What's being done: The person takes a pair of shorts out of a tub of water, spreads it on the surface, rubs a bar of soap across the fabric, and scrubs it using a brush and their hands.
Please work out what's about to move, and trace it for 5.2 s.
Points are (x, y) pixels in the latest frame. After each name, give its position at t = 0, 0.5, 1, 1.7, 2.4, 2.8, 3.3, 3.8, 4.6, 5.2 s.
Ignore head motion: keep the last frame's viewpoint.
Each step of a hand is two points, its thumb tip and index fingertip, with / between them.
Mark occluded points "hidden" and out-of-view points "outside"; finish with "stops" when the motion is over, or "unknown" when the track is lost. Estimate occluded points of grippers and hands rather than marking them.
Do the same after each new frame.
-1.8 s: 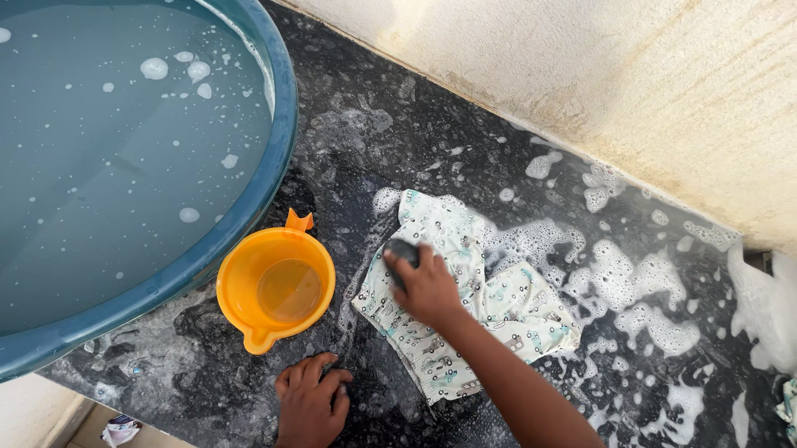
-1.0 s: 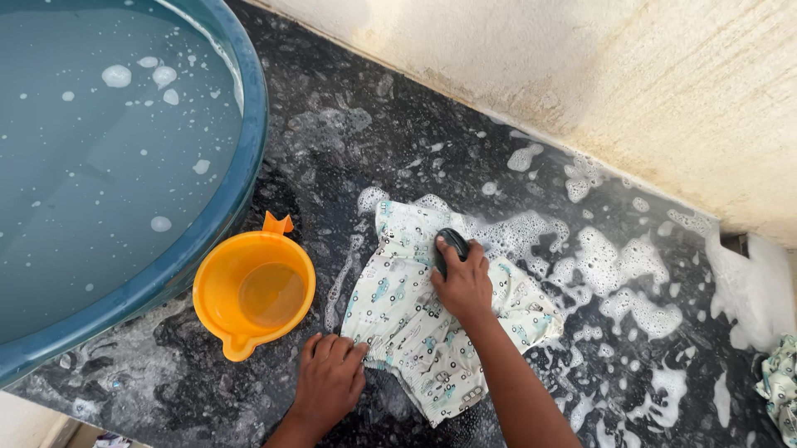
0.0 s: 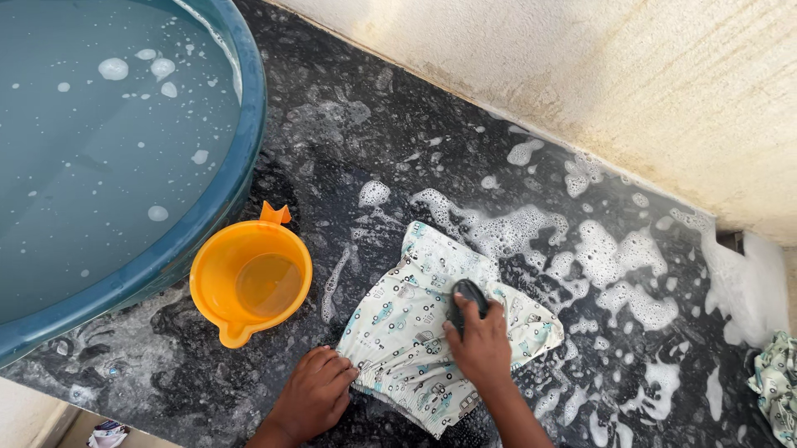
white patterned shorts: (436, 330) (440, 342) (441, 337) (438, 348) (440, 350) (438, 348) (439, 350) (441, 345) (439, 336) (441, 334)
dark oval scrub brush: (468, 305) (430, 275) (386, 309) (406, 261) (420, 296) (477, 266) (460, 284) (416, 283) (560, 325) (588, 328)
left hand: (346, 391)/(355, 373) (335, 391)/(339, 368) (334, 394)/(328, 369) (337, 407)/(354, 391) (342, 406)/(343, 402) (341, 403)/(343, 402) (344, 403)/(345, 400) (344, 393)/(351, 386) (342, 380)/(352, 375) (351, 377)/(359, 373)
right hand: (444, 327)/(458, 298) (420, 300)/(419, 272) (378, 338)/(373, 307) (401, 285)/(393, 259) (412, 323)/(419, 299) (460, 285)/(467, 259) (446, 307)/(452, 278) (406, 313)/(404, 281) (538, 335)/(551, 314) (560, 337)/(579, 314)

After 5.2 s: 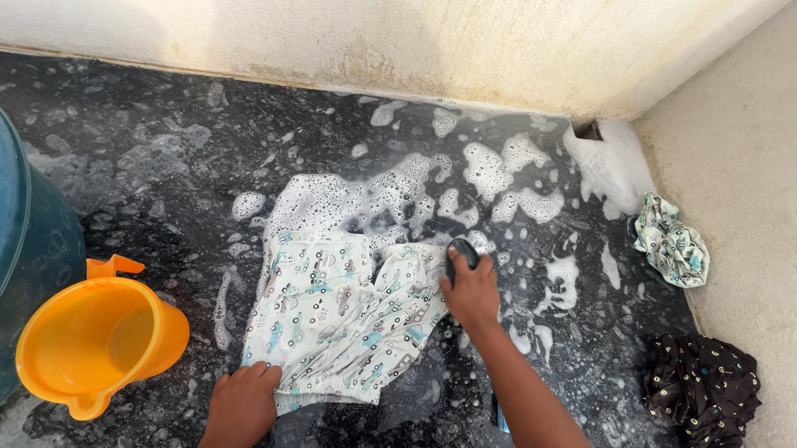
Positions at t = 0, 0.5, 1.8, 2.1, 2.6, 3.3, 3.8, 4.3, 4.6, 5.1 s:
white patterned shorts: (341, 317) (340, 334) (334, 344) (334, 345) (334, 344) (336, 347) (320, 346) (331, 345) stops
dark oval scrub brush: (462, 259) (464, 273) (435, 255) (446, 255) (428, 266) (457, 261) (433, 284) (427, 294) (389, 321) (433, 277)
left hand: (264, 392)/(272, 386) (281, 411)/(282, 399) (339, 355)/(344, 345) (338, 355)/(341, 347) (341, 354)/(345, 343) (341, 352)/(341, 346) (372, 293)/(367, 285) (368, 337)/(369, 332) (364, 343)/(367, 334) (358, 345)/(370, 330)
right hand: (442, 276)/(452, 250) (444, 288)/(459, 262) (414, 274)/(425, 249) (427, 268)/(436, 244) (410, 286)/(420, 257) (435, 276)/(449, 250) (416, 303)/(432, 274) (410, 316)/(418, 289) (375, 351)/(371, 319) (418, 296)/(423, 268)

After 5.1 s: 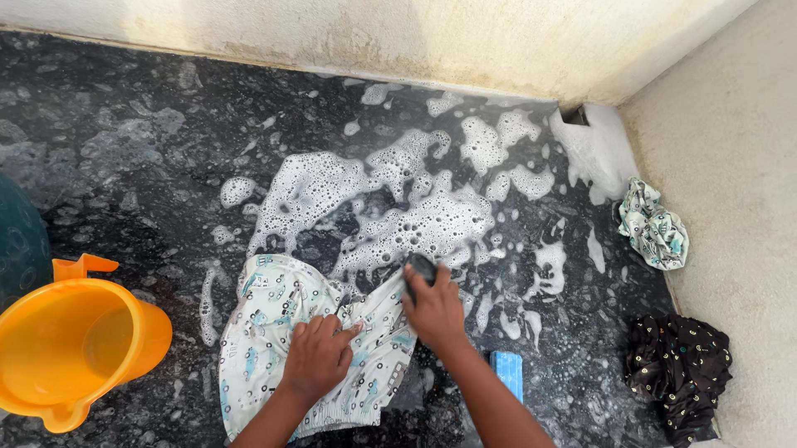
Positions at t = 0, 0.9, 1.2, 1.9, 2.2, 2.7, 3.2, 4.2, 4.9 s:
white patterned shorts: (315, 348) (316, 351) (317, 351) (315, 355) (316, 350) (318, 354) (319, 354) (299, 363) (331, 361)
dark oval scrub brush: (420, 274) (431, 247) (425, 254) (409, 275) (377, 312) (424, 265) (485, 271) stops
left hand: (345, 347)/(357, 331) (343, 352)/(357, 333) (345, 353)/(358, 332) (346, 356)/(357, 339) (346, 354)/(355, 338) (346, 356)/(358, 339) (362, 326)/(353, 314) (352, 293)/(363, 311) (318, 294)/(297, 273)
right hand: (405, 293)/(409, 265) (410, 271)/(416, 243) (409, 271)/(417, 241) (393, 296)/(398, 267) (362, 341)/(360, 311) (407, 284)/(415, 257) (410, 276)/(424, 253) (367, 332)/(362, 354) (416, 317)/(426, 292)

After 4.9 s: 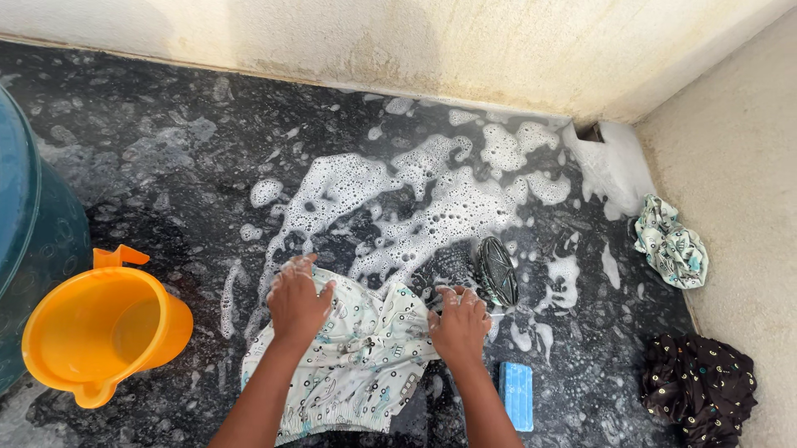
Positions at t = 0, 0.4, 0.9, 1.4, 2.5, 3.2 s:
white patterned shorts: (342, 352) (344, 365) (350, 362) (348, 366) (343, 371) (371, 360)
blue soap bar: (517, 396) (517, 396) (512, 382) (310, 357) (478, 377) (478, 377)
left hand: (334, 287)/(316, 266) (296, 296)/(303, 284) (311, 358)/(314, 337) (301, 346)/(295, 339) (283, 326)/(285, 323) (334, 295)/(354, 305)
right hand: (427, 317)/(438, 292) (377, 313)/(385, 304) (490, 377)/(515, 355) (324, 361)/(314, 330) (371, 306)/(367, 298) (370, 272)/(353, 274)

